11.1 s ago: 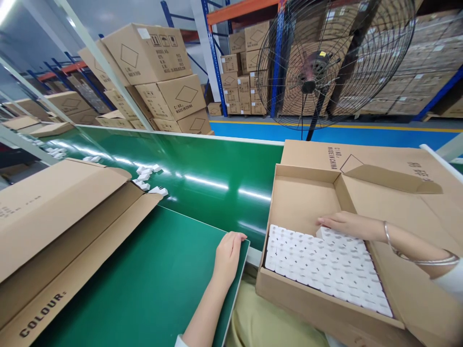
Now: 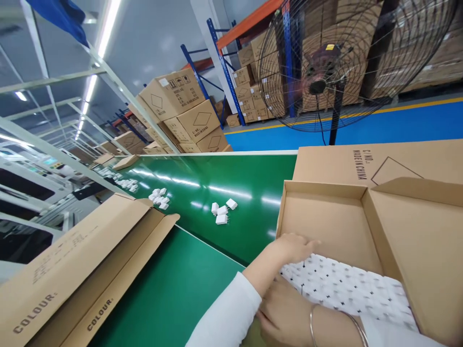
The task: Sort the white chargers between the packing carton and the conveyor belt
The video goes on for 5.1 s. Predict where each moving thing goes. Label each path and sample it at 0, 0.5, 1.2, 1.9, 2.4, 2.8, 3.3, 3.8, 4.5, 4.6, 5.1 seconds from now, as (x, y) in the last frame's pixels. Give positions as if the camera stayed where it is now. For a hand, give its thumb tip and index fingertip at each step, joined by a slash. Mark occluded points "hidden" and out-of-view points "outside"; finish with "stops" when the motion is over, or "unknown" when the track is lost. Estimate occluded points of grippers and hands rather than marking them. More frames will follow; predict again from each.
white charger: (221, 220) (224, 213) (259, 240) (283, 253) (281, 248) hidden hidden hidden hidden hidden hidden
three white chargers: (223, 208) (223, 208) (223, 208) (223, 208) (223, 208) (223, 208) (243, 214) (236, 236) (220, 244) (230, 263) outside
left hand: (319, 245)/(318, 250) (229, 222)/(234, 221) (255, 234)/(260, 227) (290, 244)/(293, 235) (235, 213)/(231, 212) (229, 212)/(228, 211) (247, 220)/(251, 217) (244, 245)/(242, 221) (233, 241)/(239, 240) stops
right hand: (257, 313)/(255, 310) (259, 312)/(260, 313) (256, 312)/(260, 316) (258, 314)/(262, 316) (257, 311)/(260, 308) (257, 230)/(256, 228) (255, 215)/(257, 209) (255, 238)/(251, 228) (249, 223)/(248, 227) (268, 225)/(262, 240) (330, 271)/(315, 297)

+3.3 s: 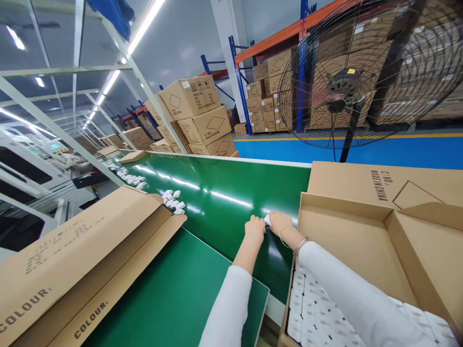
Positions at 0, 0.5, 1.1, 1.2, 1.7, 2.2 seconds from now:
three white chargers: (266, 222) (260, 245) (263, 251) (288, 274) outside outside
left hand: (260, 230)/(265, 227) (256, 257)/(254, 230) (246, 251)/(251, 251) (247, 251)/(252, 252) (248, 252)/(253, 252) (255, 258)/(261, 255)
right hand: (268, 225)/(270, 219) (268, 251)/(263, 239) (270, 232)/(267, 237) (296, 237)/(287, 253) (373, 299)/(359, 328) (375, 312)/outside

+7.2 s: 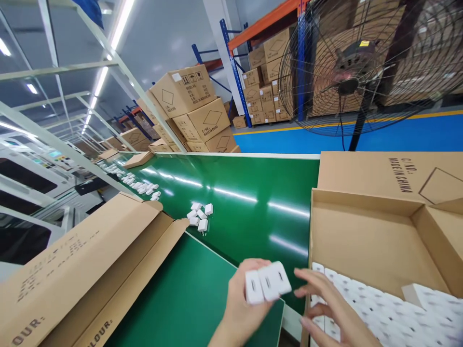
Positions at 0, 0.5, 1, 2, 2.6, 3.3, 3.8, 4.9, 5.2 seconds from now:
three white chargers: (267, 283) outside outside (386, 280) hidden hidden hidden hidden hidden
bunch of white chargers: (194, 217) (194, 217) (194, 217) (194, 217) (194, 217) (212, 229) (218, 232) (209, 320) (205, 319)
white charger: (208, 209) (208, 209) (208, 209) (208, 209) (208, 209) (208, 209) (208, 209) (218, 222) (222, 222)
left hand: (273, 286)/(262, 264) outside/(288, 342) outside/(291, 339) (383, 270)/(382, 278) (223, 241)/(223, 242) (213, 237)/(211, 231) (217, 241)/(220, 231) outside/(207, 305) (200, 341)/(204, 310)
right hand: (306, 313)/(289, 277) (304, 344)/(286, 305) (297, 342)/(281, 311) unknown

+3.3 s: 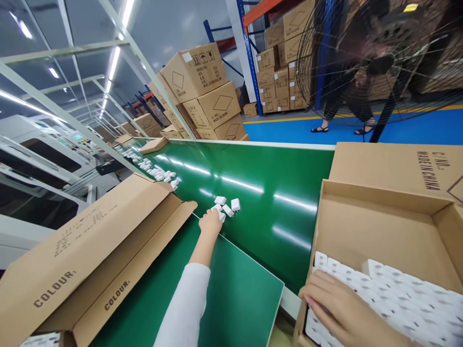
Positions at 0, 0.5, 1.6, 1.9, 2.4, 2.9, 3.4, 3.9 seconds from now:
bunch of white chargers: (218, 213) (223, 217) (213, 291) (210, 290) (222, 298) (229, 312) (226, 308) (342, 323)
white charger: (235, 204) (235, 204) (224, 206) (228, 206) (224, 278) (215, 321) (218, 312) (305, 303)
white charger: (236, 231) (236, 231) (236, 231) (236, 231) (236, 231) (236, 231) (236, 231) (254, 241)
left hand: (219, 220)/(217, 214) (222, 225)/(226, 216) (206, 319)/(211, 278) (204, 306)/(208, 282) (222, 313)/(223, 294) (216, 338)/(217, 308) (213, 324)/(216, 339) (250, 251)/(254, 253)
right hand: (307, 298)/(306, 313) (304, 292)/(304, 303) (230, 206)/(225, 199) (231, 210)/(227, 202) (239, 283)/(227, 260) outside/(222, 307) outside/(216, 301) (304, 254)/(302, 286)

